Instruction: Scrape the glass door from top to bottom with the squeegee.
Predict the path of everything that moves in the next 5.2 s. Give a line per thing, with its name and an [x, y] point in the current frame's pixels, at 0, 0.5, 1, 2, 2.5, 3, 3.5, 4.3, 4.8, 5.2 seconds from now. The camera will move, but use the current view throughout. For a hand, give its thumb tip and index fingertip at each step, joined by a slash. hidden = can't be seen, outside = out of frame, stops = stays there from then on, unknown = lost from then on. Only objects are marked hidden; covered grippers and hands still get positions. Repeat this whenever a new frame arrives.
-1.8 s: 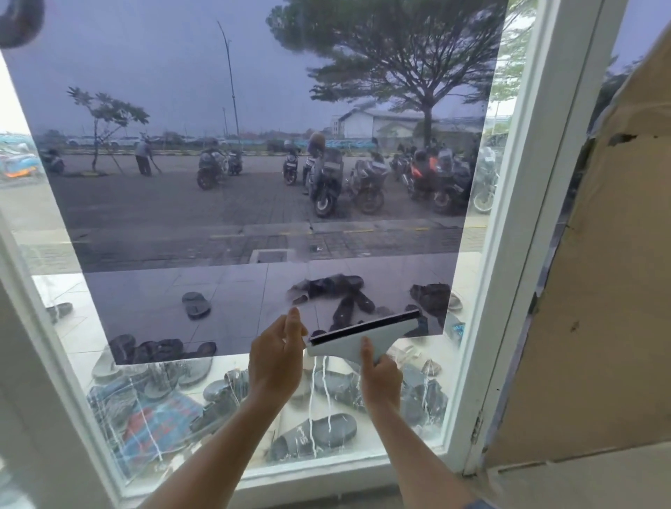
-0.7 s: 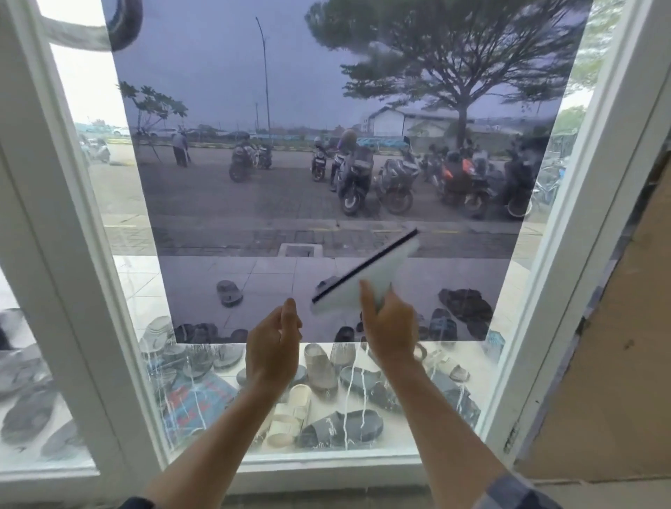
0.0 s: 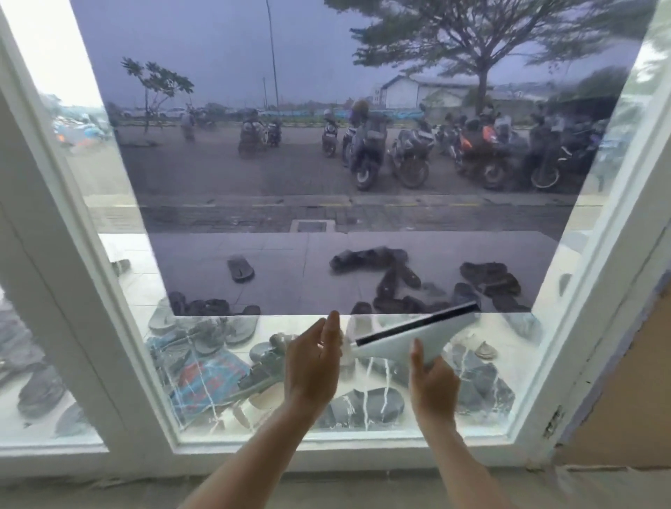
white squeegee with black blade: [421, 339] [294, 279] [265, 286] [226, 289] [103, 238] [245, 238] [326, 244] [400, 264] [434, 211] [434, 275]
small clear spray bottle: [345, 348] [243, 299] [128, 243] [122, 310] hidden hidden hidden hidden hidden hidden
left hand: [333, 315]/[338, 351] [181, 261]/[198, 300] [116, 239]/[145, 279] [114, 307]/[132, 346] [41, 286]/[93, 325] [147, 304]/[187, 342] [214, 304]/[244, 342] [301, 296]/[315, 345] [333, 290]/[344, 335] [349, 290]/[367, 339]
right hand: [417, 339]/[413, 375] [286, 279]/[304, 305] [260, 286]/[279, 320] [211, 293]/[243, 313] [85, 244]/[132, 244] [228, 247]/[266, 255] [313, 246]/[349, 267] [390, 263]/[418, 288] [420, 208]/[436, 247] [428, 270]/[431, 302]

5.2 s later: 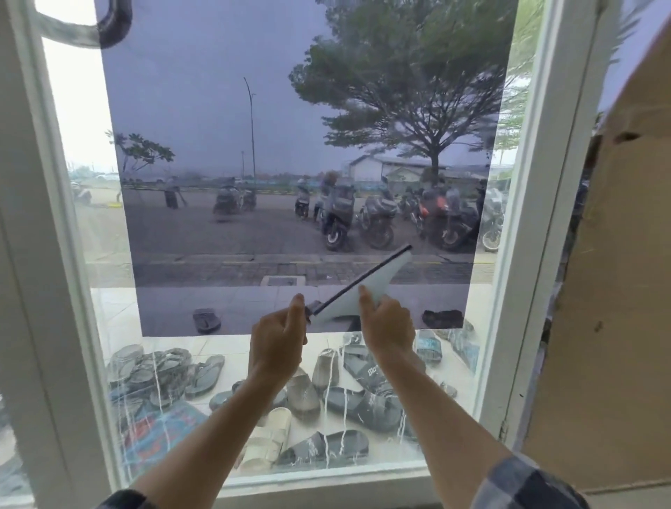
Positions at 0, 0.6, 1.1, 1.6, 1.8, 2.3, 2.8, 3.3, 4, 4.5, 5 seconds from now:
white squeegee with black blade: [370, 289] [366, 319] [379, 300] [431, 235] [433, 283] [440, 254] [426, 376] [454, 400] [465, 414] [473, 441] [478, 455]
left hand: [297, 293]/[313, 335] [302, 330]/[314, 372] [321, 317]/[322, 357] [363, 262]/[367, 306] [379, 277]/[381, 323] [364, 298]/[368, 339] [381, 350]/[384, 391] [420, 358]/[409, 395] [452, 390]/[432, 419] [429, 428]/[410, 459] [450, 441]/[431, 469]
right hand: [364, 283]/[370, 313] [361, 314]/[364, 344] [370, 298]/[383, 325] [425, 225]/[433, 251] [426, 270]/[427, 303] [438, 246]/[438, 272] [420, 368]/[418, 403] [450, 395]/[449, 426] [459, 411]/[458, 437] [468, 435]/[473, 465] [475, 455]/[486, 486]

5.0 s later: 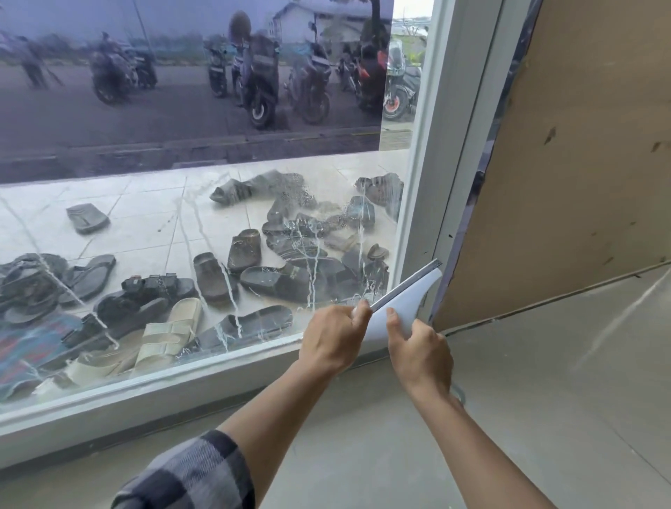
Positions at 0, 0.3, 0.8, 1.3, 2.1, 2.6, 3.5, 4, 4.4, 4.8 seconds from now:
white squeegee with black blade: [398, 306] [387, 302] [324, 210] [327, 196] [342, 321] [341, 341] [285, 225] [292, 247] [287, 285] [263, 272]
small clear spray bottle: hidden hidden hidden [252, 269] [288, 314] [280, 327] [223, 304] [178, 286] [196, 325] [134, 286]
left hand: [364, 298]/[341, 332] [350, 271]/[324, 310] [229, 200]/[242, 258] [254, 257]/[256, 294] [295, 310]/[292, 329] [289, 327]/[287, 335] [124, 194]/[127, 259] [191, 259]/[182, 314] [207, 303]/[192, 354] [148, 264]/[137, 319]
right hand: [393, 308]/[406, 335] [382, 302]/[391, 336] [314, 202]/[329, 241] [320, 187]/[324, 233] [340, 318]/[342, 351] [342, 335]/[346, 365] [276, 222]/[294, 251] [280, 242]/[298, 270] [278, 282]/[296, 315] [253, 273]/[273, 307]

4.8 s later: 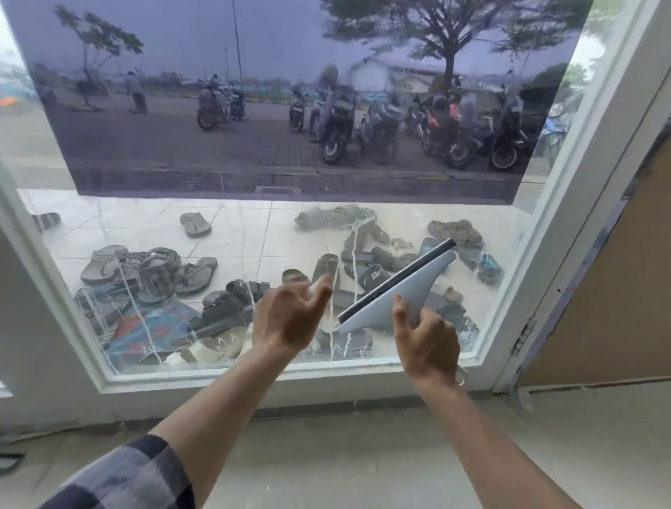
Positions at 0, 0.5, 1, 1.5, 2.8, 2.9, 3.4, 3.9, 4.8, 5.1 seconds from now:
white squeegee with black blade: [405, 295] [330, 220] [267, 211] [164, 219] [283, 213] [307, 223] [351, 298] [344, 366] [299, 312] [281, 301]
small clear spray bottle: [313, 289] hidden hidden hidden [235, 261] [243, 267] [286, 307] [287, 343] [223, 300] [207, 318]
left hand: [329, 273]/[309, 315] [253, 198]/[243, 254] [134, 175]/[161, 237] [38, 220]/[70, 273] [243, 237]/[240, 288] [252, 243]/[248, 294] [298, 288]/[282, 329] [299, 327]/[284, 363] [230, 272]/[231, 325] [213, 297]/[209, 343]
right hand: [399, 294]/[407, 326] [321, 220]/[343, 245] [256, 213]/[284, 242] [147, 220]/[190, 248] [270, 214]/[301, 230] [292, 222]/[314, 242] [346, 294]/[342, 317] [346, 360]/[336, 393] [286, 314]/[302, 343] [270, 305]/[289, 339]

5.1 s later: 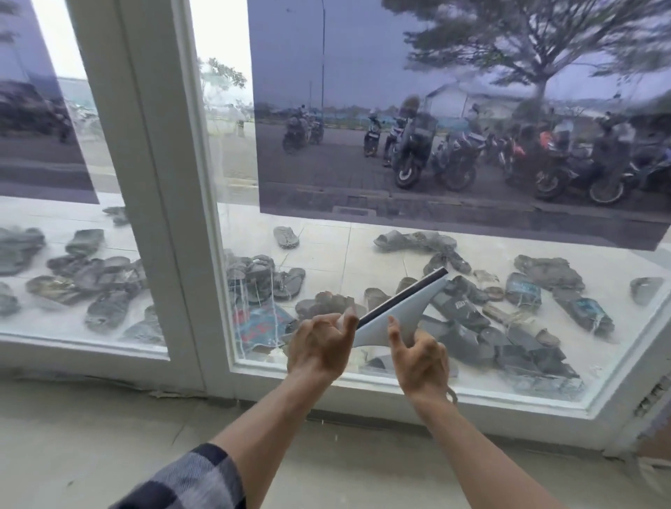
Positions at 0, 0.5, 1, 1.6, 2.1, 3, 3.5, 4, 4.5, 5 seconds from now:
white squeegee with black blade: [402, 315] [367, 321] [310, 307] [255, 233] [260, 224] [289, 246] [292, 356] [297, 386] [280, 303] [284, 387]
small clear spray bottle: [343, 320] [284, 299] [245, 268] [194, 228] [193, 270] [225, 283] [228, 330] [230, 341] [197, 331] [224, 360]
left hand: [350, 303]/[342, 343] [294, 281]/[288, 320] [232, 272]/[229, 310] [198, 221]/[207, 262] [205, 254]/[205, 300] [233, 267]/[237, 308] [242, 314]/[227, 349] [245, 327]/[225, 360] [210, 316]/[199, 353] [238, 345]/[221, 381]
right hand: [394, 317]/[405, 351] [357, 322]/[370, 340] [296, 310]/[317, 330] [235, 233]/[263, 236] [240, 225]/[265, 247] [271, 246]/[290, 263] [288, 351]/[280, 380] [297, 376]/[286, 406] [267, 302]/[259, 321] [283, 376]/[274, 402]

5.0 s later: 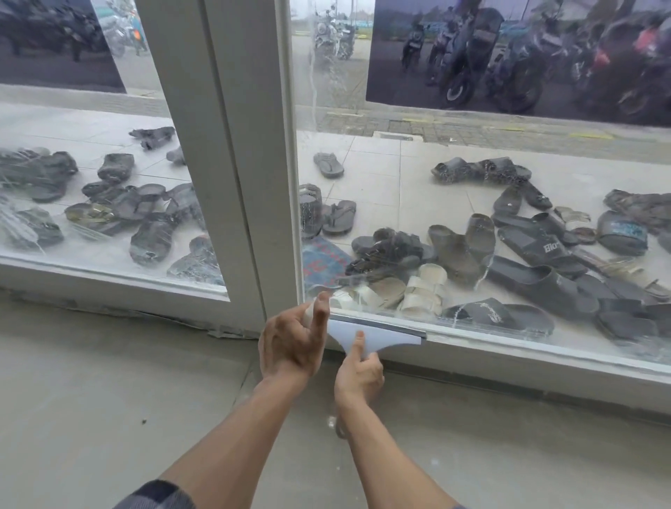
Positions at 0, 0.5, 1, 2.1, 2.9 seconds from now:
white squeegee with black blade: [363, 339] [372, 344] [567, 367] outside outside
small clear spray bottle: [309, 314] [338, 314] [503, 370] outside outside
left hand: [325, 295]/[304, 338] [357, 294]/[325, 334] [520, 335]/[493, 338] outside outside
right hand: [365, 329]/[352, 356] [376, 334]/[366, 359] [556, 385]/[558, 387] outside outside

